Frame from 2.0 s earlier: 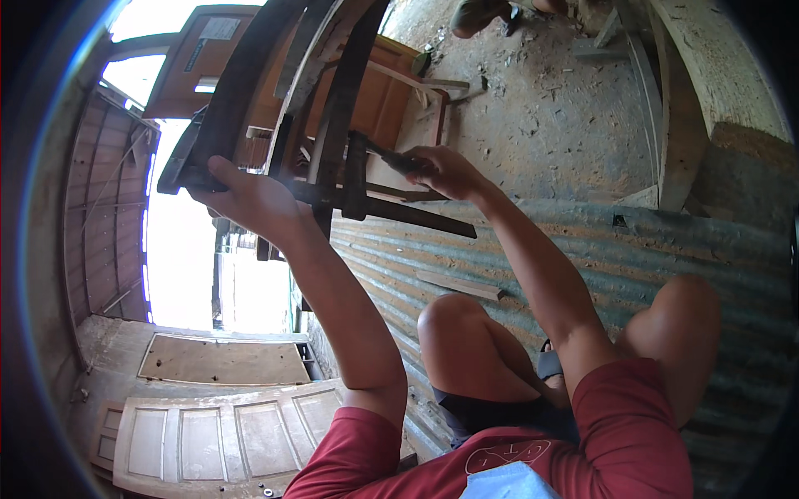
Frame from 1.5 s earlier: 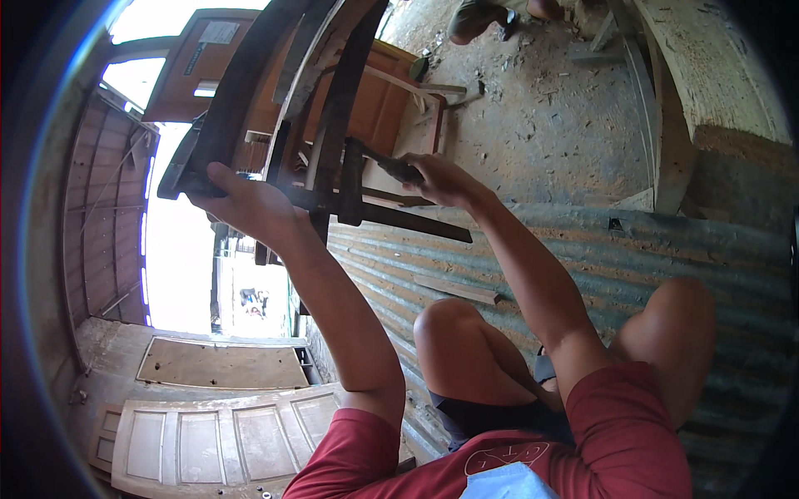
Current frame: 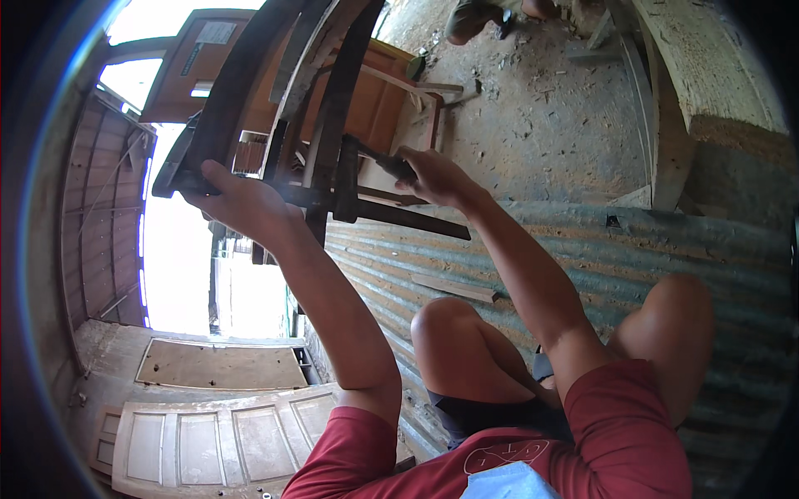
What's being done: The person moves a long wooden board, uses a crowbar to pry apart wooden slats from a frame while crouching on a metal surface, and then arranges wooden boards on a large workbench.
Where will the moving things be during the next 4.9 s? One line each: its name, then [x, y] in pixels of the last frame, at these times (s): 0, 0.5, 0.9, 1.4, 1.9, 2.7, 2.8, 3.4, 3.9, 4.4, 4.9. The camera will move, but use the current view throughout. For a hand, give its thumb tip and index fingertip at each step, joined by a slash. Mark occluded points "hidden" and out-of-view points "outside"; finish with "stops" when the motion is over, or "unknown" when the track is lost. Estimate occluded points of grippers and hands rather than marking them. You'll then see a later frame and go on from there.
metal bar clamp: [306, 198] [304, 202] [303, 201] [301, 201] [301, 201] [290, 204] [291, 200] [286, 193] [292, 179] [299, 160] [289, 170]
long dark wooden board: [343, 75] [343, 75] [343, 75] [343, 75] [343, 75] [335, 91] [335, 92] [335, 100] [339, 93] [338, 93] [336, 106]
left hand: [205, 167]/[189, 188] [205, 171]/[188, 193] [204, 169]/[188, 191] [201, 171]/[186, 193] [201, 171]/[186, 189] [304, 254]/[276, 233] [315, 259]/[294, 237] stops
right hand: [397, 189]/[403, 162] [396, 185]/[403, 161] [393, 187]/[403, 168] [387, 180]/[401, 162] [385, 170]/[402, 156] [341, 219]/[364, 228] [344, 219]/[367, 223] [336, 224]/[364, 210] [345, 206]/[370, 203] [357, 177]/[361, 183] [340, 200]/[343, 166]

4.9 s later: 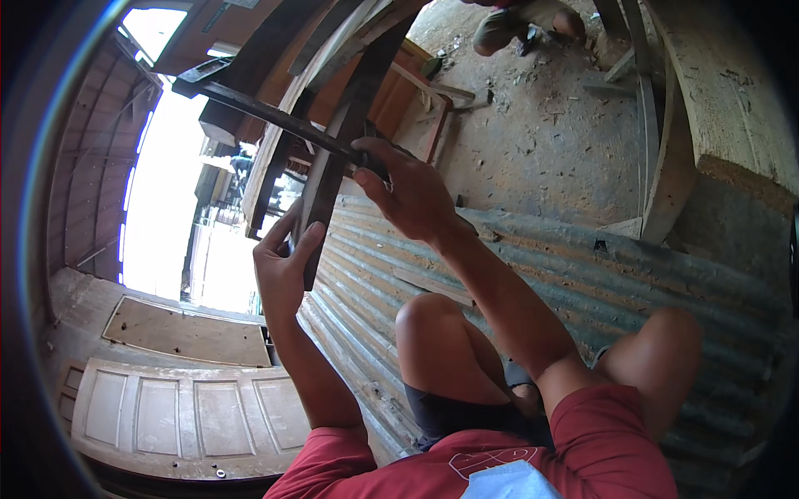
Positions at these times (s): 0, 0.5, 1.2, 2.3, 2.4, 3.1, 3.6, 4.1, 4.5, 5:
metal bar clamp: [312, 135] [320, 124] [338, 106] [320, 141] [316, 144] [313, 144] [319, 146] [306, 147] stops
long dark wooden board: [362, 85] [361, 87] [371, 72] [368, 78] [363, 84] [356, 100] [362, 91] [353, 108] [351, 116] [347, 118]
left hand: [321, 226]/[299, 204] [318, 225]/[298, 203] [314, 218]/[300, 200] [327, 230]/[305, 201] [335, 241]/[304, 207] [311, 225]/[279, 201] [351, 169]/[341, 174] [332, 150]/[329, 153] [333, 152]/[330, 143] [335, 160]/[336, 150]
right hand: [358, 174]/[364, 142] [358, 166]/[372, 143] [373, 146]/[383, 127] [358, 172]/[379, 143] [352, 181]/[376, 147] [363, 142]/[358, 176] [406, 159]/[395, 161] [376, 161]/[398, 159] [344, 181]/[371, 131] [349, 188]/[363, 148]

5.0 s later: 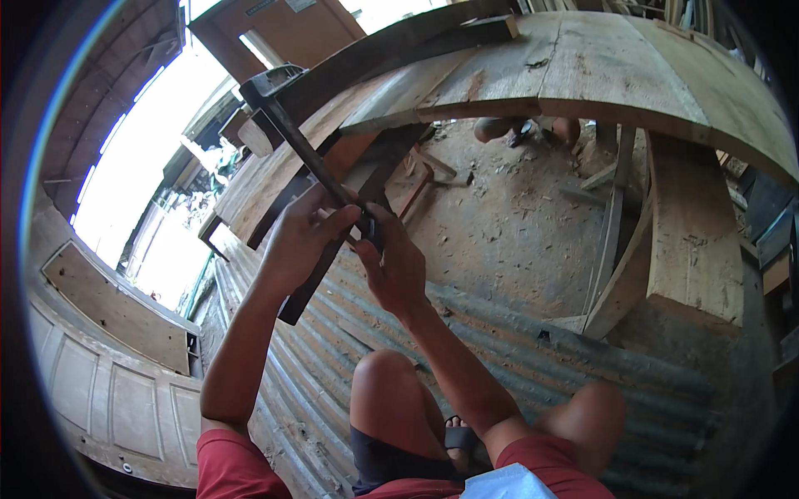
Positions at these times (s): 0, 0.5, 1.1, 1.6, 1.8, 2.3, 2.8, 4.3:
metal bar clamp: [331, 185] [287, 169] [364, 199] [381, 207] [376, 199] [379, 210] [367, 203] [287, 276]
long dark wooden board: [372, 172] [308, 276] [430, 188] [433, 190] [426, 187] [423, 201] [424, 216] [464, 248]
left hand: [356, 210]/[354, 199] [335, 204]/[339, 199] [362, 191]/[368, 191] [404, 277]/[395, 262] [392, 285]/[380, 270] [379, 301]/[364, 292] [380, 275]/[371, 265] [415, 297]/[404, 285]
right hand: [357, 240]/[376, 205] [292, 198]/[360, 96] [374, 222]/[386, 226] [364, 208]/[377, 215] [350, 207]/[365, 208] [359, 216]/[371, 215] [346, 209]/[360, 206] [310, 290]/[340, 278]

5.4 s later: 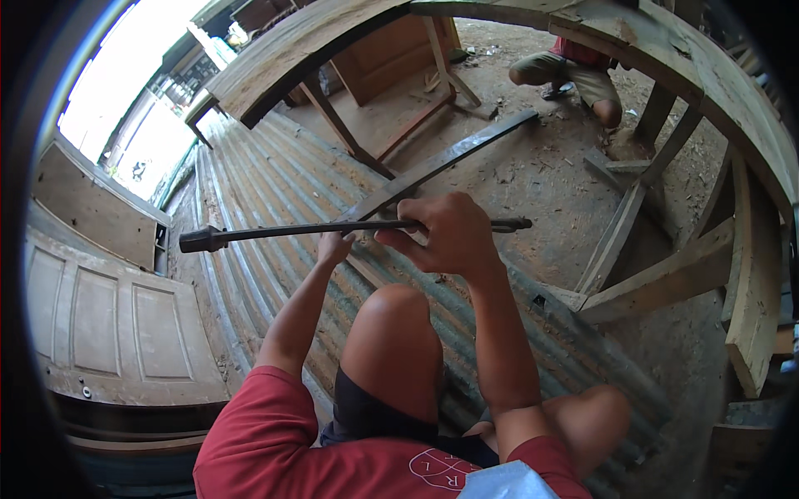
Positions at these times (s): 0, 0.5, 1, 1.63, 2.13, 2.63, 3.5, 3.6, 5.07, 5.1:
metal bar clamp: [362, 226] [411, 228] [481, 203] [508, 200] [546, 251] stops
long dark wooden board: [431, 168] [439, 162] [434, 166] [431, 163] [431, 163] [447, 161] [447, 163] [460, 171] [450, 190] [444, 191]
left hand: [352, 236]/[344, 218] [361, 243]/[347, 220] [361, 256]/[354, 239] [346, 290]/[341, 269] [347, 270]/[342, 252] [352, 243]/[342, 224] [355, 257]/[338, 237] [378, 269]/[361, 250] [396, 289]/[373, 280] [386, 290]/[363, 281]
right hand: [380, 237]/[415, 228] [417, 238]/[441, 237] [467, 198]/[475, 199] [484, 192]/[478, 179] [528, 210]/[523, 193] [498, 314]/[489, 276] [737, 335]/[770, 300] [740, 338]/[771, 299] [753, 338]/[773, 301] [753, 338]/[772, 303]

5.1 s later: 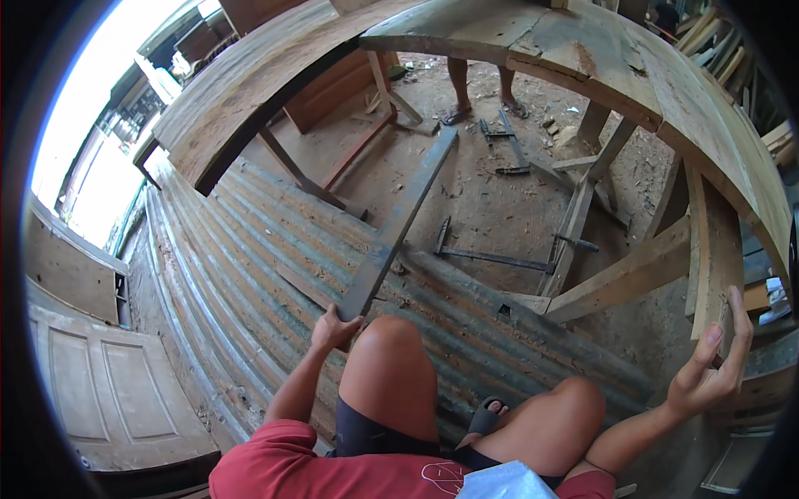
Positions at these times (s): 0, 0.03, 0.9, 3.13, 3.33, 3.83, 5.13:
long dark wooden board: [402, 215] [397, 217] [376, 242] [438, 205] [438, 205] [438, 205] hidden
left hand: [363, 320]/[338, 314] [353, 323]/[328, 316] [414, 347]/[398, 353] [413, 310]/[414, 295] [413, 307]/[414, 295] [415, 309]/[415, 298] [639, 382]/[621, 330]

